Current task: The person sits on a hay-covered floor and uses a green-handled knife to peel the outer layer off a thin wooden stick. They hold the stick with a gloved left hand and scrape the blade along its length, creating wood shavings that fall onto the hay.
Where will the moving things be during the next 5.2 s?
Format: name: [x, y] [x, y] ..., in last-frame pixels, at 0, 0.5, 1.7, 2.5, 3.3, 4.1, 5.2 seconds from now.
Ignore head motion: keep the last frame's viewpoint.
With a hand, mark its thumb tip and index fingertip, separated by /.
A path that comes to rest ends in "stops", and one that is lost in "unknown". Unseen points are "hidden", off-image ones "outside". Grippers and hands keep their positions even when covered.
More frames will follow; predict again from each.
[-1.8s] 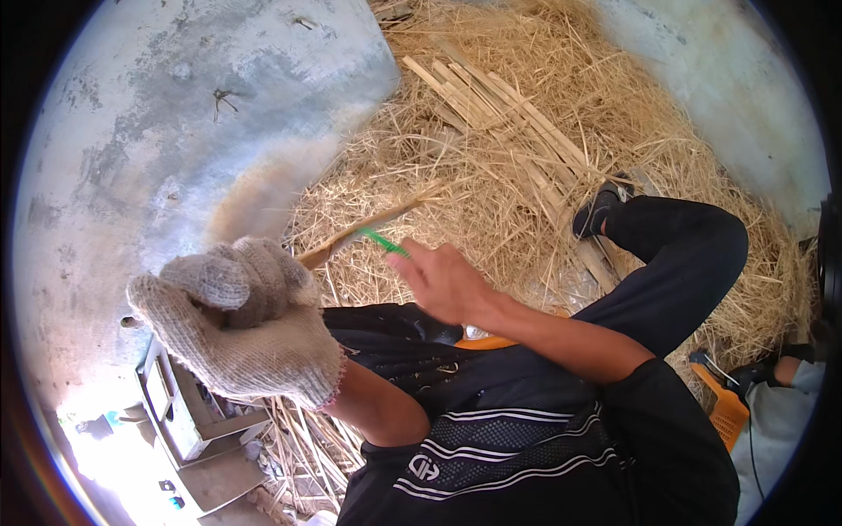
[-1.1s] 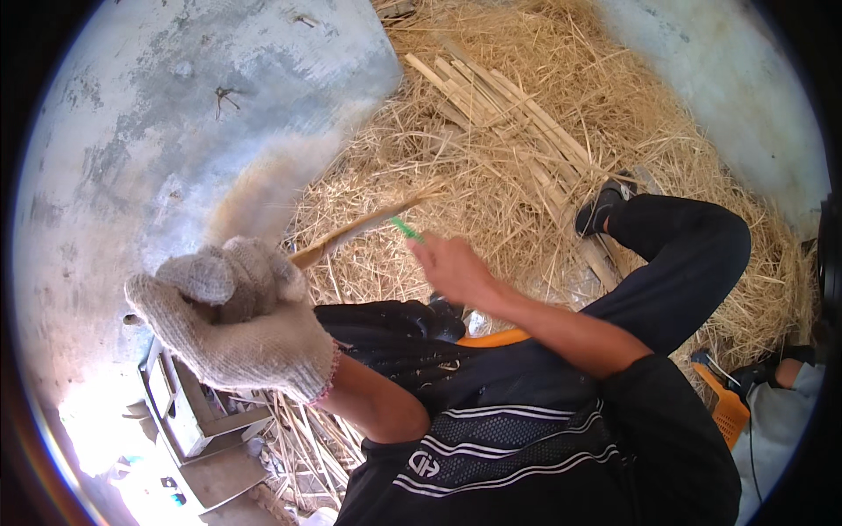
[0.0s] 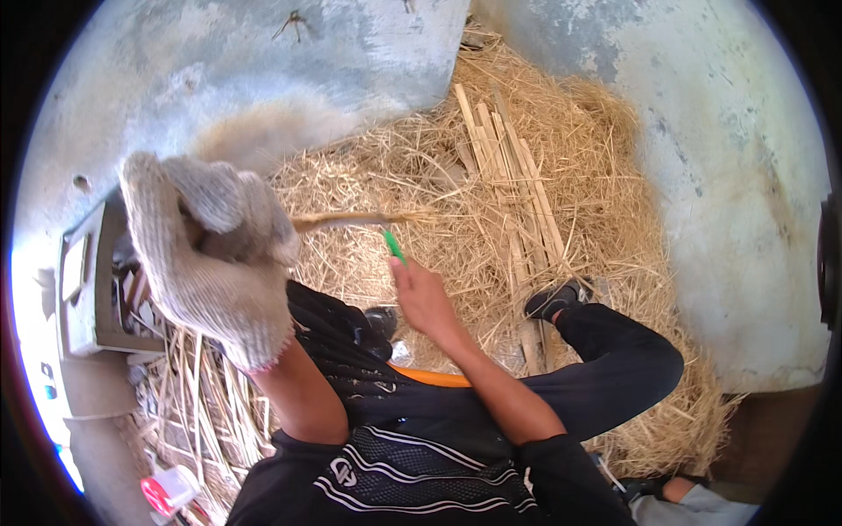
thin bamboo stick: [337, 220] [347, 222] [404, 230] [409, 233] [410, 238] [426, 230] [393, 227]
green-handled knife: [395, 247] [362, 265] [411, 246] [413, 252] [380, 249] [408, 243] [397, 247]
left hand: [128, 175]/[205, 222] [134, 191]/[226, 277] [150, 161]/[258, 247] [149, 162]/[263, 224] [147, 164]/[261, 235] [159, 158]/[283, 219] [140, 167]/[245, 211]
right hand: [391, 264]/[397, 279] [373, 274]/[380, 290] [403, 261]/[407, 268] [406, 256]/[408, 270] [388, 257]/[395, 268] [406, 258]/[405, 280] [396, 257]/[398, 268]

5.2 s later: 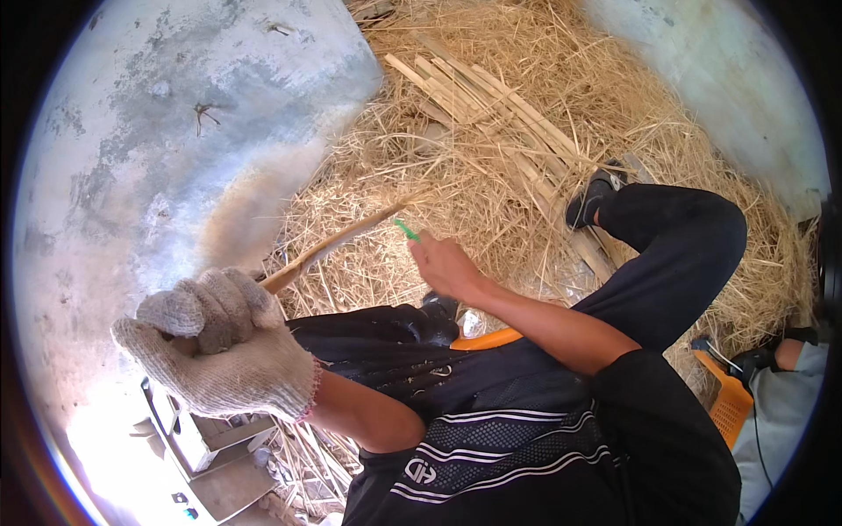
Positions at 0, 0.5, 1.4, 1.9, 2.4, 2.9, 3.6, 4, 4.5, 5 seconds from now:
thin bamboo stick: [316, 251] [346, 251] [336, 242] [330, 247] [325, 245] [316, 260] [323, 258] [322, 260] [321, 257] [318, 275]
green-handled knife: [409, 233] [425, 228] [404, 224] [400, 232] [384, 237] [363, 274] [363, 261] [374, 251] [396, 232] [363, 267]
left hand: [124, 332]/[189, 318] [129, 321]/[197, 311] [127, 326]/[209, 322] [126, 326]/[198, 308] [130, 332]/[210, 340] [144, 349]/[224, 374] [135, 338]/[216, 358] [138, 343]/[214, 364] [139, 345]/[215, 366] [164, 366]/[227, 386]
right hand: [412, 243]/[423, 251] [427, 240]/[438, 246] [411, 238]/[423, 248] [408, 245]/[420, 249] [394, 251]/[405, 253] [378, 289]/[392, 280] [380, 277]/[393, 268] [388, 263]/[400, 263] [399, 252]/[409, 260] [370, 283]/[385, 272]

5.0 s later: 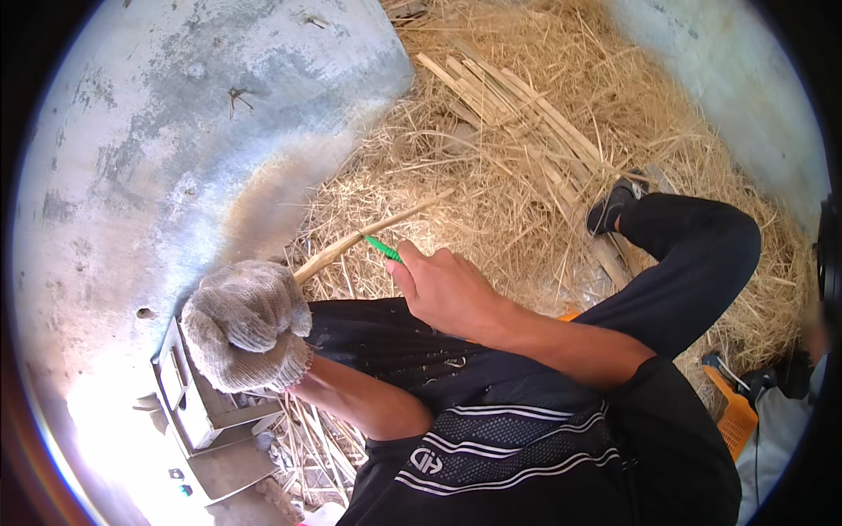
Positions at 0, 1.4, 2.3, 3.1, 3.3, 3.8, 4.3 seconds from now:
thin bamboo stick: [346, 243] [372, 238] [386, 225] [374, 228] [374, 229] [366, 229] [380, 230]
green-handled knife: [385, 250] [419, 229] [437, 208] [413, 232] [414, 232] [421, 225] [412, 226]
left hand: [185, 318]/[245, 347] [199, 302]/[266, 326] [180, 272]/[249, 280] [190, 287]/[252, 320] [190, 287]/[250, 312] [179, 287]/[242, 309] [182, 281]/[249, 305]
right hand: [391, 265]/[407, 257] [427, 247]/[439, 249] [441, 221]/[443, 236] [414, 249]/[428, 247] [416, 247]/[429, 248] [422, 239]/[434, 242] [426, 238]/[439, 237]

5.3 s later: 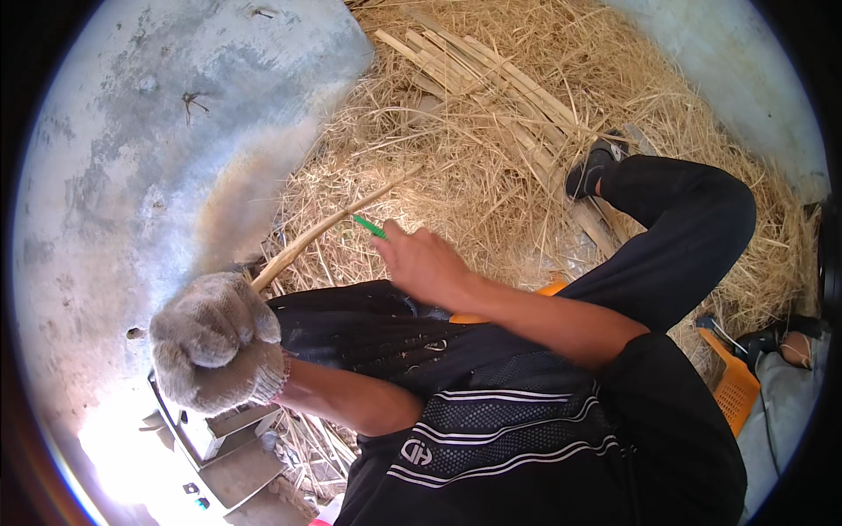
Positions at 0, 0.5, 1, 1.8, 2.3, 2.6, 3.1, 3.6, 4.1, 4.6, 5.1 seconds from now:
thin bamboo stick: [308, 237] [310, 232] [304, 230] [312, 227] [312, 238] [309, 235] [302, 235] [313, 230] [298, 228] [300, 232] [292, 230]
green-handled knife: [372, 229] [408, 211] [374, 225] [391, 211] [369, 224] [381, 218] [374, 218] [427, 208] [405, 211] [381, 218] [347, 240]
left hand: [164, 340]/[211, 357] [156, 320]/[208, 342] [142, 316]/[201, 341] [141, 308]/[201, 331] [191, 355]/[227, 369] [178, 339]/[223, 361] [163, 326]/[216, 351] [167, 318]/[221, 344] [136, 305]/[181, 320] [137, 310]/[184, 320] [141, 308]/[191, 324]
right hand: [375, 249]/[392, 242] [402, 230]/[415, 230] [382, 235]/[398, 235] [395, 223]/[409, 228] [379, 230]/[400, 238] [385, 232]/[405, 237] [390, 230]/[405, 230] [423, 216]/[434, 220] [400, 222]/[416, 224] [391, 224]/[409, 226] [358, 244]/[381, 250]

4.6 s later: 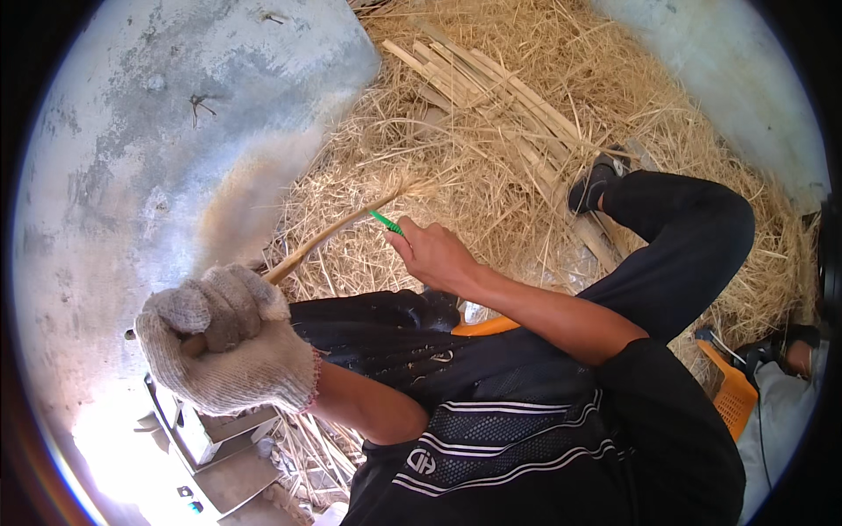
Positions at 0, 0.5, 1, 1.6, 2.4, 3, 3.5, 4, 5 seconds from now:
green-handled knife: [389, 225] [357, 246] [410, 220] [364, 252] [376, 240] [421, 223] [388, 231] [435, 217] [379, 235]
left hand: [144, 310]/[194, 324] [149, 309]/[202, 328] [162, 322]/[215, 348] [200, 364]/[246, 363] [184, 333]/[226, 348] [162, 320]/[207, 325] [159, 319]/[203, 323] [162, 312]/[211, 321] [151, 309]/[196, 315]
right hand: [400, 232]/[417, 234] [369, 251]/[390, 257] [402, 237]/[417, 241] [374, 268]/[395, 263] [382, 251]/[402, 249] [412, 233]/[426, 238] [399, 239]/[415, 242] [426, 224]/[442, 228] [389, 242]/[405, 244]

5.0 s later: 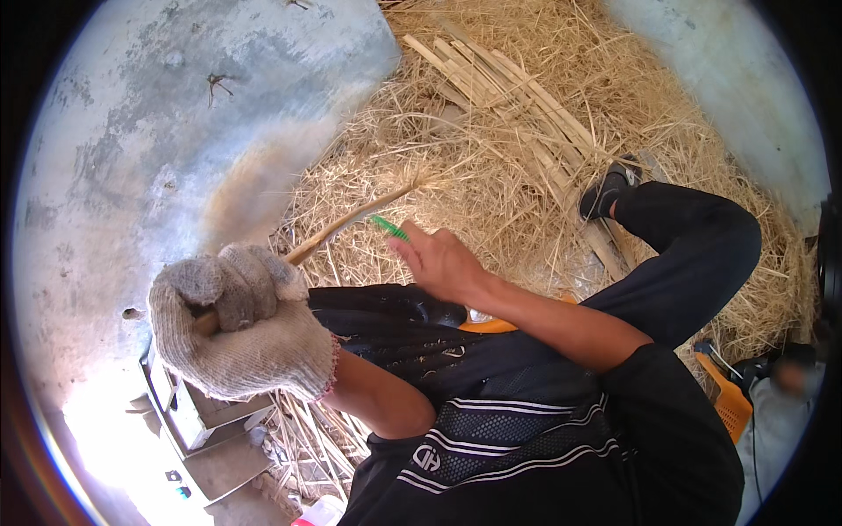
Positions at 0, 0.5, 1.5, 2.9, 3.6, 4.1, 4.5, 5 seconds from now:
thin bamboo stick: [334, 226] [339, 230] [349, 220] [348, 220] [361, 224] [368, 225] [379, 226] [380, 217]
green-handled knife: [392, 230] [440, 210] [388, 233] [419, 215] [415, 209] [432, 211] [448, 209] [447, 208]
left hand: [161, 290]/[210, 298] [161, 289]/[214, 296] [184, 297]/[244, 316] [181, 298]/[235, 305] [204, 307]/[267, 326] [234, 330]/[267, 337] [237, 325]/[284, 337] [212, 300]/[264, 309]
right hand: [403, 238]/[417, 241] [432, 220]/[448, 225] [409, 235]/[420, 246] [423, 226]/[438, 232] [421, 218]/[435, 233] [428, 219]/[443, 227] [443, 222]/[457, 226] [445, 219]/[457, 223]

